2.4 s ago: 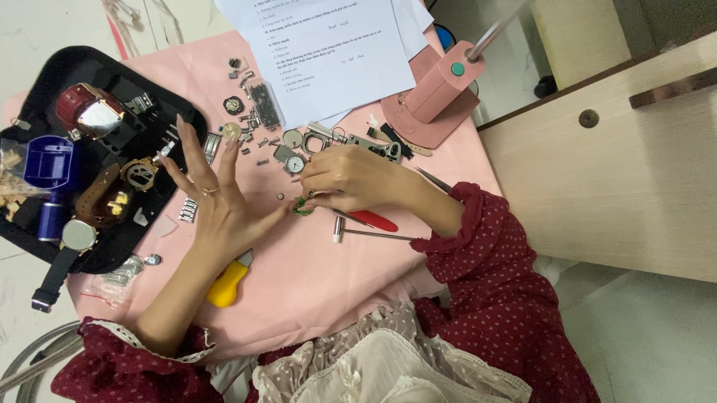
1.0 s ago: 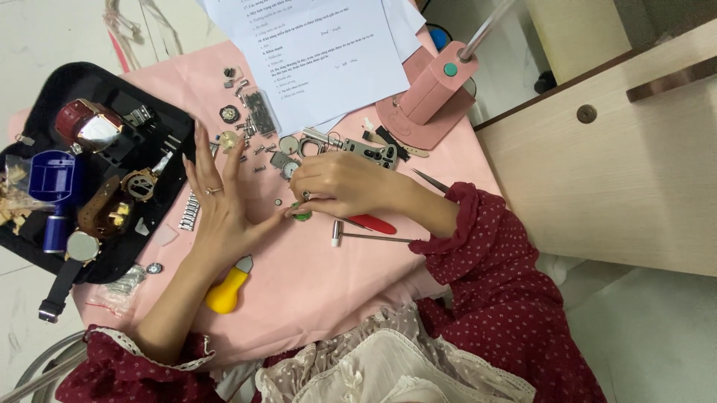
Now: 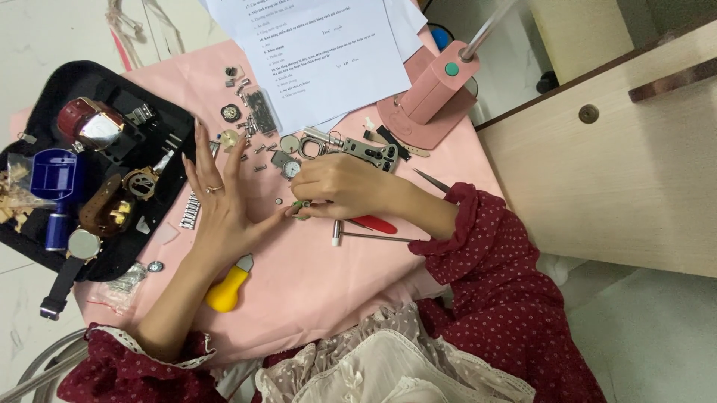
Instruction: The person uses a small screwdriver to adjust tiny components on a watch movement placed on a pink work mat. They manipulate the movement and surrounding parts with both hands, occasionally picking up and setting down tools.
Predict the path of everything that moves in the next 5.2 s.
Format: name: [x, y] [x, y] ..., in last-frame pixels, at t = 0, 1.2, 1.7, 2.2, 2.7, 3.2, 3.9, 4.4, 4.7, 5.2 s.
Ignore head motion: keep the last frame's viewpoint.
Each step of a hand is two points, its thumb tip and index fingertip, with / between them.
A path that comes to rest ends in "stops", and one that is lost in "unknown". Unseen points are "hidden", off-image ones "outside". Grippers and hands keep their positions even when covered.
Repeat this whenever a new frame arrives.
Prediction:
right hand: [299, 213]/[304, 198] [297, 209]/[293, 200] [290, 201]/[285, 198] [293, 197]/[299, 207] [289, 198]/[288, 203] [293, 200]/[282, 207] [292, 201]/[273, 202] [285, 209]/[270, 200] [299, 196]/[268, 203] [296, 195]/[267, 201]

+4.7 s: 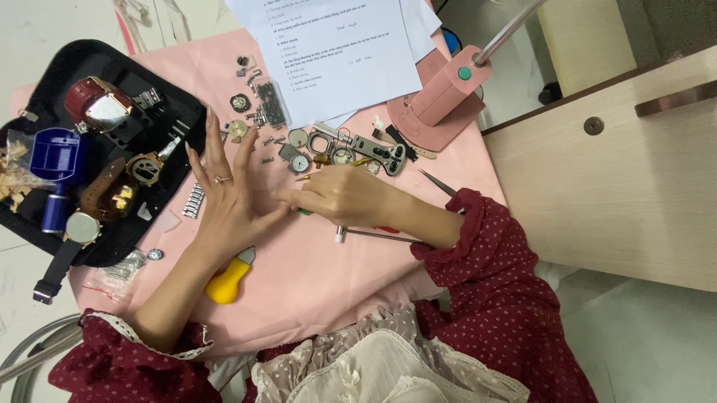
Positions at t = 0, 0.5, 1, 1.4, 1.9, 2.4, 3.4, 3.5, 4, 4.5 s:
right hand: [306, 188]/[276, 193] [303, 187]/[274, 190] [309, 186]/[274, 182] [296, 205]/[281, 178] [295, 209]/[286, 195] [293, 216]/[275, 201] [292, 209]/[266, 209] [294, 204]/[265, 212] [289, 208]/[268, 212] [289, 211]/[271, 213]

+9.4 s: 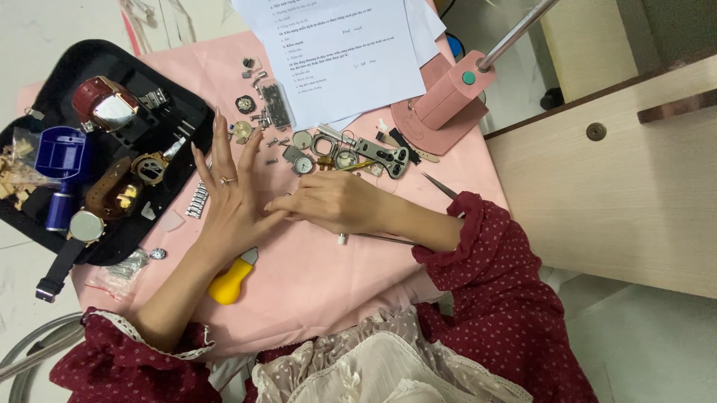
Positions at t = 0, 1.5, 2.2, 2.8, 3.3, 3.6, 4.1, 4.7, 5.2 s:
right hand: [290, 210]/[269, 203] [287, 216]/[270, 203] [289, 213]/[273, 199] [295, 207]/[270, 202] [298, 209]/[271, 203] [296, 208]/[271, 202] [291, 211]/[270, 217] stops

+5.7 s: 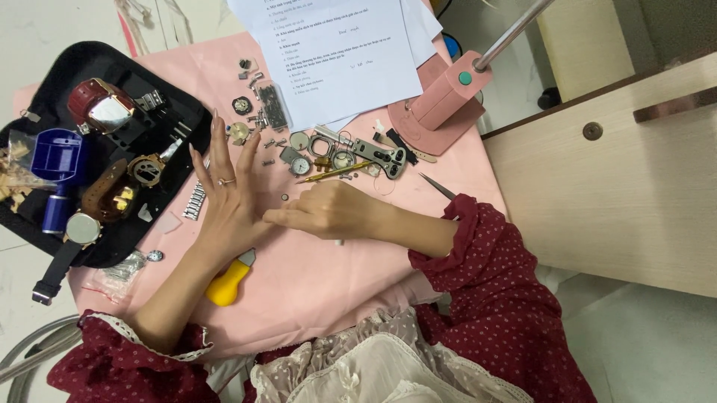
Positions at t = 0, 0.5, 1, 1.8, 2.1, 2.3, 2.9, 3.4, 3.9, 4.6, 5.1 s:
right hand: [292, 218]/[267, 214] [290, 218]/[272, 215] [294, 215]/[268, 211] [290, 216]/[269, 212] [291, 213]/[272, 209] [291, 214]/[270, 211] [293, 215]/[274, 213] [298, 187]/[281, 180] [295, 192]/[277, 183] stops

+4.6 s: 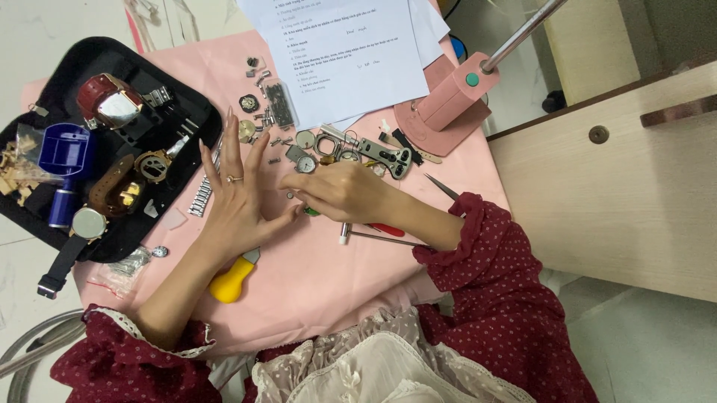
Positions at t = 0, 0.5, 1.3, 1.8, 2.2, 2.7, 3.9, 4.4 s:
right hand: [300, 193]/[278, 180] [298, 195]/[277, 182] [288, 205]/[273, 187] stops

